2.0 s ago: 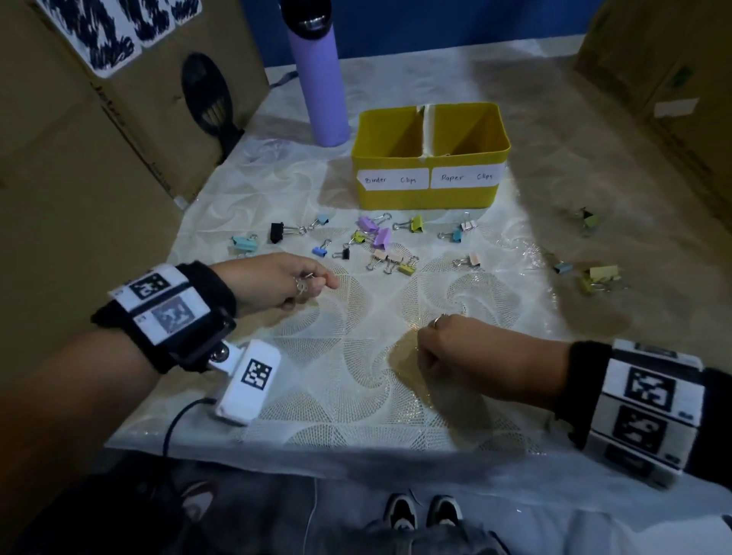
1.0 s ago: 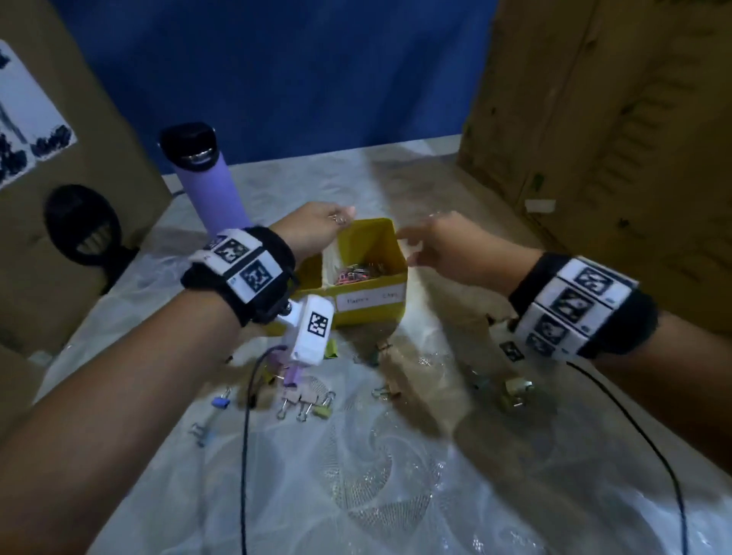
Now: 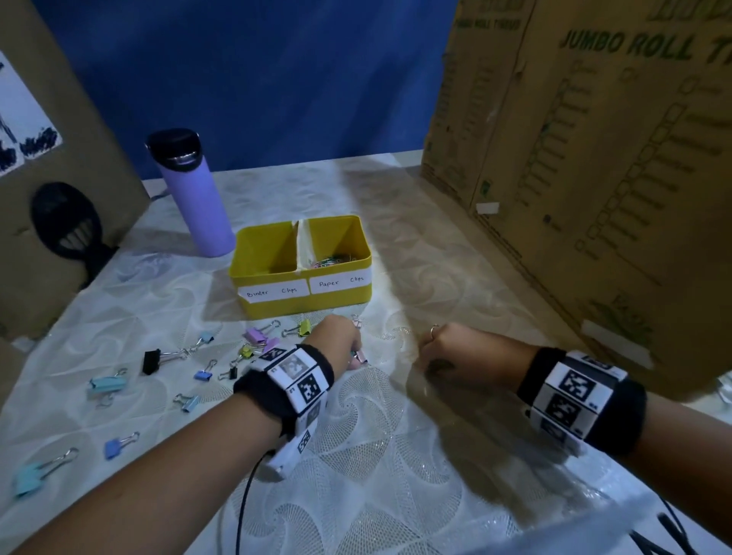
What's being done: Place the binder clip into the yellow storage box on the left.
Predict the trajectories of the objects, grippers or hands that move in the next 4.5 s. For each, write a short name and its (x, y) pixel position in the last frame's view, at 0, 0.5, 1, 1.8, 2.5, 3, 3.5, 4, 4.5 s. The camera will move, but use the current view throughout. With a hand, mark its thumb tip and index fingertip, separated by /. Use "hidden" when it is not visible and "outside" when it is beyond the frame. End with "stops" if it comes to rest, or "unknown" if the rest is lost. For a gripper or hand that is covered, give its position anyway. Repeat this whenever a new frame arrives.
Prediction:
teal binder clip: (109, 383) (109, 383) (109, 383) (109, 383) hidden hidden hidden hidden (169, 328)
purple binder clip: (255, 335) (255, 335) (255, 335) (255, 335) (255, 335) (269, 343) (283, 350) (298, 358) (278, 227)
purple binder clip: (269, 349) (269, 349) (269, 349) (269, 349) (269, 349) (284, 358) (299, 366) hidden hidden
small teal binder clip: (435, 352) (435, 352) (413, 367) (328, 316) (247, 268) hidden hidden hidden hidden
large pale yellow binder clip: (467, 355) (467, 355) (447, 347) (415, 333) (258, 261) (253, 270) stops
left hand: (356, 357)/(353, 353) (351, 353)/(357, 344) (314, 327)/(329, 318) (318, 304)/(317, 312) (211, 265)/(216, 274) (236, 367)/(210, 341) (201, 406)/(212, 387) (212, 392)/(207, 383) (201, 313)/(202, 322)
right hand: (434, 374)/(428, 377) (464, 329)/(453, 331) (409, 385)/(409, 363) (409, 353)/(403, 349) (268, 265)/(261, 247) (290, 412)/(227, 349) (296, 381)/(270, 360) (292, 374)/(283, 362) (259, 242)/(268, 239)

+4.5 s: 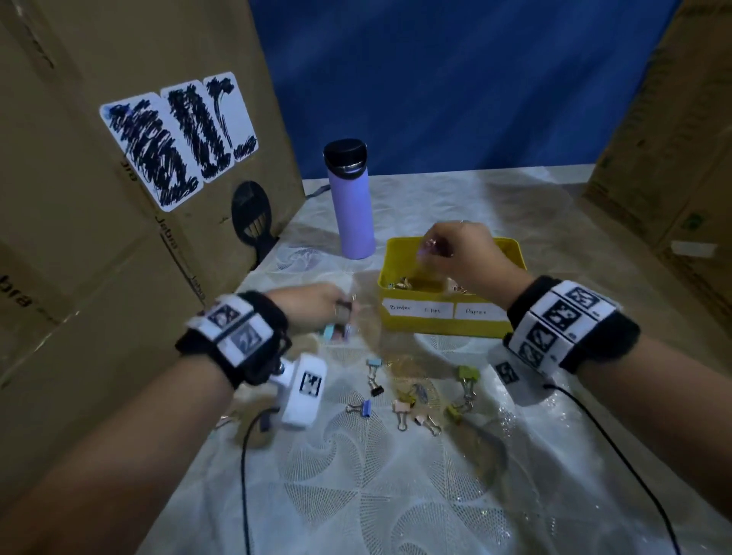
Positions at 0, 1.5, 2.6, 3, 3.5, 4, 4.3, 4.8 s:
small blue binder clip: (365, 409) (351, 396) hidden hidden hidden hidden hidden hidden
purple binder clip: (435, 246) (417, 279) (417, 279) (417, 279) (417, 279) (417, 279) (417, 279) hidden
lime green binder clip: (468, 374) (424, 379) hidden hidden hidden hidden hidden hidden
yellow binder clip: (453, 413) (407, 398) (408, 397) (408, 397) (405, 393) hidden hidden hidden
left hand: (354, 320)/(354, 330) (360, 399)/(367, 391) (386, 352)/(362, 374) (394, 409)/(382, 393) (380, 390)/(391, 386) (409, 420)/(405, 398) (393, 422)/(378, 412) (438, 259)/(424, 262)
right hand: (417, 261)/(425, 258) (425, 395)/(426, 383) (427, 385)/(423, 393) (423, 387)/(417, 386) (411, 400)/(409, 387) (432, 422)/(432, 410) (422, 408)/(410, 402) (428, 420)/(416, 414)

